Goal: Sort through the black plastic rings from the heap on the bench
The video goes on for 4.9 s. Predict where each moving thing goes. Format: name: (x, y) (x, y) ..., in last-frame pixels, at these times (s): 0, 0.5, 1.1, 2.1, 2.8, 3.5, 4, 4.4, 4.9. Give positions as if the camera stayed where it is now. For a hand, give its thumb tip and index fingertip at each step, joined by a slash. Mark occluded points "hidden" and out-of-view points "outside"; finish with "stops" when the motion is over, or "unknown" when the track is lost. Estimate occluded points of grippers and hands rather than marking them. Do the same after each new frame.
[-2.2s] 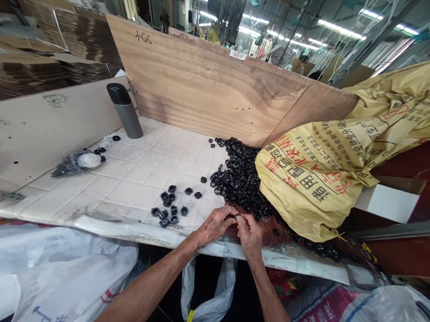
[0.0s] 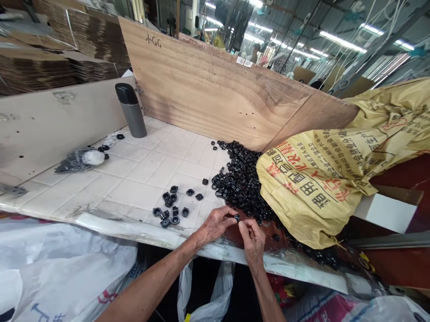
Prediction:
black plastic ring: hidden hidden (258, 224) (239, 216) stops
left hand: (236, 220)/(238, 216) (236, 224)/(238, 220) (208, 213)/(213, 206) (238, 222)/(235, 214) (238, 223)/(241, 215) stops
right hand: (240, 223)/(239, 225) (240, 220)/(239, 222) (256, 226)/(258, 219) (245, 223)/(245, 214) (243, 221)/(242, 216) (241, 223)/(242, 218) (242, 220)/(241, 218) (240, 222)/(238, 217) (243, 219)/(238, 225)

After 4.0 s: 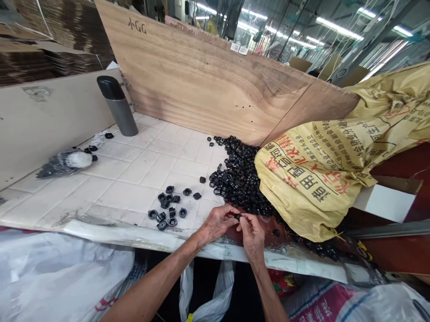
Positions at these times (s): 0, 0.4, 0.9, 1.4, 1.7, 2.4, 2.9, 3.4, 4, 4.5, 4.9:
left hand: (239, 221)/(240, 215) (237, 220)/(237, 213) (238, 221)/(239, 215) (239, 221)/(240, 215) (239, 220)/(239, 214) (238, 217)/(238, 212) (239, 217)/(238, 213) (236, 221)/(242, 218) (207, 194)/(209, 184) (198, 186)/(199, 181) (222, 205)/(230, 191)
right hand: (242, 218)/(241, 216) (240, 220)/(238, 215) (243, 217)/(239, 223) (244, 219)/(241, 216) (242, 219)/(239, 214) (242, 219)/(239, 223) (241, 219)/(239, 219) (241, 218)/(239, 217) (242, 217)/(242, 220) (268, 227)/(276, 222) (248, 217)/(251, 203)

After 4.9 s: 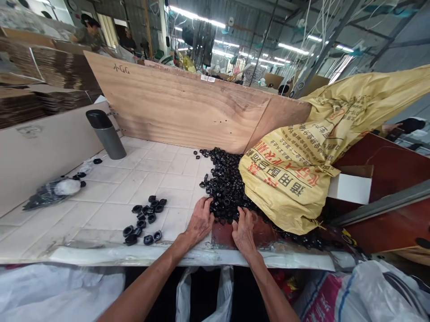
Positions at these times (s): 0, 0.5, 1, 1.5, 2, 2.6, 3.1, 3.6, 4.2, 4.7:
left hand: (209, 212)/(215, 198) (222, 239)/(224, 232) (218, 230)/(221, 222) (223, 227)/(221, 222) stops
right hand: (236, 221)/(238, 207) (236, 232)/(231, 223) (232, 228)/(230, 222) (229, 226)/(229, 224) (226, 228)/(225, 222) (224, 227)/(225, 229) (226, 229)/(225, 225) (226, 227)/(227, 219) (231, 226)/(227, 235) (225, 228)/(224, 230)

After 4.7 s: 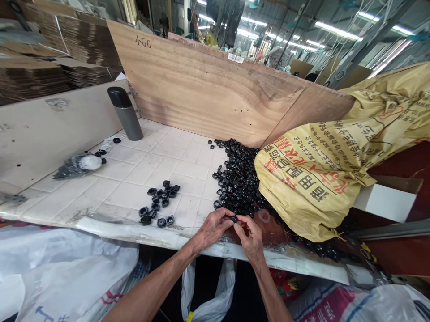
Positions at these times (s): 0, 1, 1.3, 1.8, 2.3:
black plastic ring: (234, 219) (234, 221) (234, 240) hidden hidden
left hand: (233, 222)/(235, 218) (231, 224)/(236, 221) (230, 242)/(238, 238) (219, 214)/(220, 210) (224, 221)/(226, 213)
right hand: (237, 223)/(236, 224) (235, 226)/(235, 223) (236, 225)/(235, 233) (238, 219)/(237, 212) (238, 224)/(238, 217)

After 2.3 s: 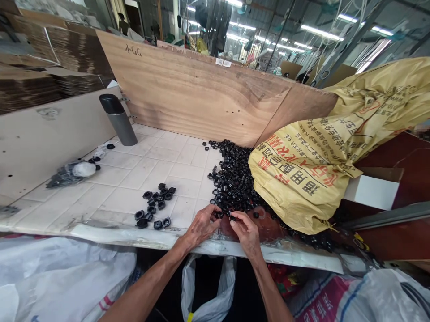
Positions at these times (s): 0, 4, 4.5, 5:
left hand: (220, 220)/(222, 212) outside outside/(7, 128) (208, 210)/(207, 206)

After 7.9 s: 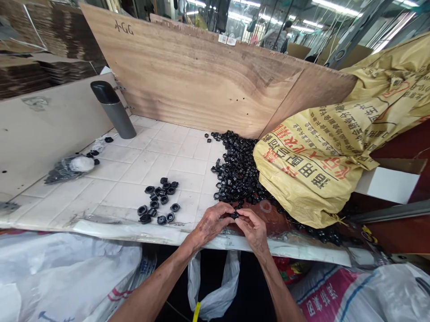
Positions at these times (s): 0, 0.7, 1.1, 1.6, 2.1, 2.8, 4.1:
right hand: (238, 219)/(237, 213) (237, 220)/(236, 214) (242, 216)/(235, 214) (241, 217)/(238, 222) (240, 216)/(237, 221) (238, 217)/(236, 216) (233, 221)/(232, 219)

